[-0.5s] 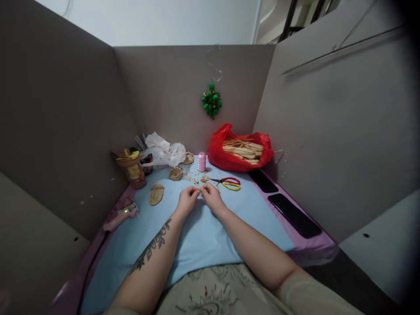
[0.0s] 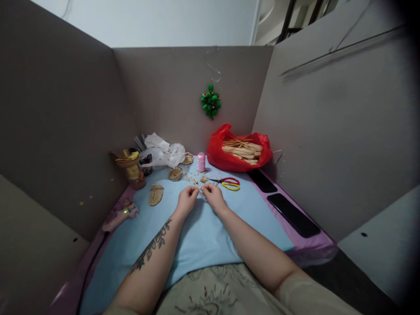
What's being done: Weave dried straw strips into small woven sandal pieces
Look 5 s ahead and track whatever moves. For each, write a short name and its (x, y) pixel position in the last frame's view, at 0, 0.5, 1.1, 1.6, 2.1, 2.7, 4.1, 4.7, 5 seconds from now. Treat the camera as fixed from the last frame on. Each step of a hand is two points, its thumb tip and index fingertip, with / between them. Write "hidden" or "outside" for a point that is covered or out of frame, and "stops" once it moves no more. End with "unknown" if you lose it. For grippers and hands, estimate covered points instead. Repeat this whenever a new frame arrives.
small dried straw strip: (199, 190) (197, 191) (198, 189) (200, 189) (202, 191) (200, 189) (199, 191) (198, 187) (192, 183)
left hand: (198, 191)/(199, 193) (197, 189)/(197, 192) (197, 190)/(199, 191) (197, 191)/(199, 190) (201, 197)/(204, 195) (198, 193)/(202, 188) (198, 192)/(199, 195) (193, 191)/(195, 194) (189, 187)/(190, 189)
right hand: (203, 188)/(203, 191) (198, 194)/(196, 197) (200, 190)/(199, 192) (204, 189)/(202, 191) (204, 188)/(205, 191) (203, 190)/(204, 193) (201, 190)/(201, 193) (208, 184)/(207, 184) (230, 182)/(231, 182)

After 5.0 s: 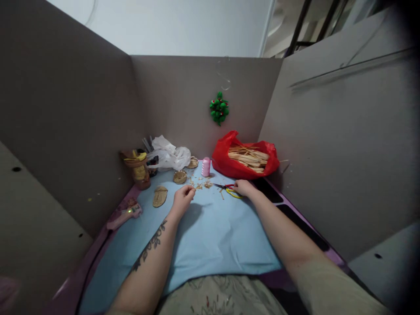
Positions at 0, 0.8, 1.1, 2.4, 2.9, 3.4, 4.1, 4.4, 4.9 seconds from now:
red and yellow scissors: (228, 189) (227, 197) (217, 206) (226, 198) (248, 212) (241, 210) (228, 206) (232, 201) (243, 196)
small dried straw strip: (197, 187) (196, 187) (195, 186) (201, 190) (175, 182) (195, 193) (199, 186) (185, 186) (187, 196)
left hand: (193, 191)/(194, 193) (193, 190)/(194, 193) (192, 191)/(194, 194) (202, 192)/(202, 194) (173, 181)/(173, 183) (197, 193)/(194, 194) (195, 188)/(195, 188) (184, 183)/(184, 183) (190, 185)/(192, 184)
right hand: (234, 189)/(235, 189) (223, 190)/(224, 202) (210, 200)/(213, 212) (225, 194)/(227, 208) (249, 220)/(249, 211) unknown

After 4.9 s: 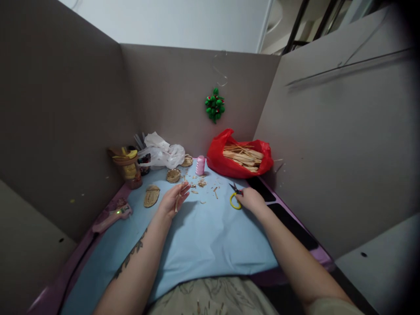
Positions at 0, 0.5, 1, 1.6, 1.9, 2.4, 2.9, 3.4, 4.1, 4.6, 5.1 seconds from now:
small dried straw strip: (180, 196) (178, 197) (180, 184) (195, 192) (182, 188) (184, 189) (192, 191) (177, 197) (192, 192) stops
left hand: (182, 185)/(184, 184) (181, 185)/(183, 184) (183, 186)/(182, 187) (195, 192)/(195, 194) (185, 186)/(183, 187) (186, 187)/(185, 188) (191, 191)/(190, 193) (179, 184)/(178, 186) (192, 192)/(189, 195) stops
right hand: (234, 195)/(238, 197) (190, 194)/(188, 191) (204, 191)/(204, 194) (199, 191)/(201, 193) (206, 192)/(206, 194) (218, 187)/(216, 189) (196, 195)/(194, 186) (199, 193)/(202, 196) (207, 187)/(211, 192) (208, 187)/(210, 194) (200, 193)/(201, 187)

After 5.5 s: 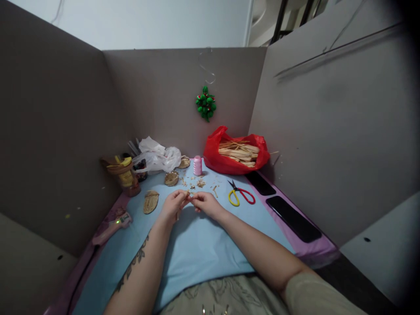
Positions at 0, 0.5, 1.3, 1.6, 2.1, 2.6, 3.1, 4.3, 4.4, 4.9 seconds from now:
small dried straw strip: (190, 196) (189, 193) (192, 195) (195, 200) (199, 200) (197, 195) (199, 199) (198, 199) (198, 198) (195, 196)
left hand: (188, 193)/(188, 197) (187, 192)/(186, 195) (191, 192)/(192, 194) (195, 195)/(194, 198) (201, 202)/(200, 206) (195, 196)/(195, 200) (200, 203)/(201, 207) (199, 202)/(200, 205) (198, 200)/(199, 202) (194, 197)/(196, 199)
right hand: (191, 202)/(192, 203) (199, 194)/(199, 197) (203, 192)/(200, 194) (199, 197)/(196, 199) (201, 196)/(198, 196) (201, 197)/(201, 201) (199, 195)/(196, 197) (198, 195)/(197, 197) (198, 195)/(197, 198) (195, 200)/(198, 203)

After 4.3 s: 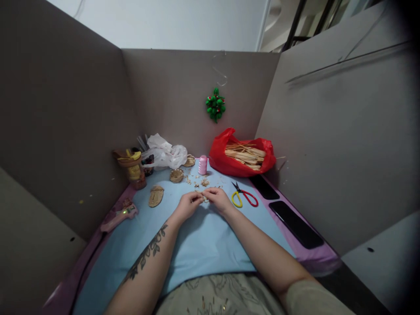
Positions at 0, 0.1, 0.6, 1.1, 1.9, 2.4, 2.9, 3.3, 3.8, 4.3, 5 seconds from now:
small dried straw strip: (203, 196) (203, 195) (200, 194) (199, 193) (203, 195) (198, 191) (199, 193) (203, 195) (197, 192) (188, 185) (198, 189)
left hand: (203, 199)/(204, 203) (202, 197)/(203, 200) (198, 194)/(200, 196) (197, 192)/(198, 194) (204, 199)/(205, 202) (197, 191)/(197, 193) (198, 193)/(199, 195) (201, 196)/(202, 199) (197, 192)/(197, 195) (190, 186)/(188, 190) (197, 191)/(197, 192)
right hand: (203, 192)/(201, 195) (203, 193)/(202, 195) (200, 197)/(202, 201) (201, 197)/(200, 200) (203, 192)/(201, 193) (200, 197)/(200, 200) (201, 194)/(202, 198) (203, 194)/(205, 197) (197, 200)/(200, 201) (205, 193)/(206, 193) (198, 189)/(201, 193)

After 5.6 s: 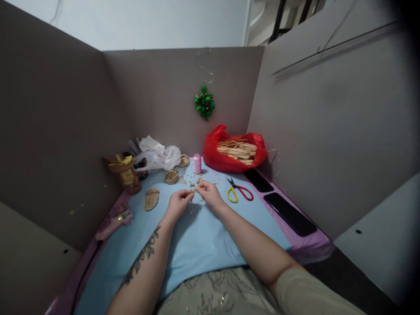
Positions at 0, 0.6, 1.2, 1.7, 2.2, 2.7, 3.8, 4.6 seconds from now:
small dried straw strip: (194, 191) (196, 189) (199, 193) (191, 194) (184, 203) (184, 202) (186, 202) (183, 187)
left hand: (194, 195)/(194, 195) (196, 196)/(197, 198) (199, 198)/(200, 198) (192, 193)/(192, 193) (186, 189)/(185, 188) (187, 190)/(186, 190) (189, 191)/(187, 192) (185, 189)/(184, 193)
right hand: (196, 188)/(198, 191) (198, 187)/(198, 189) (199, 185)/(201, 186) (193, 192)/(193, 194) (193, 194)/(195, 196) (195, 192)/(197, 194) (194, 201)/(189, 195) (199, 190)/(197, 187)

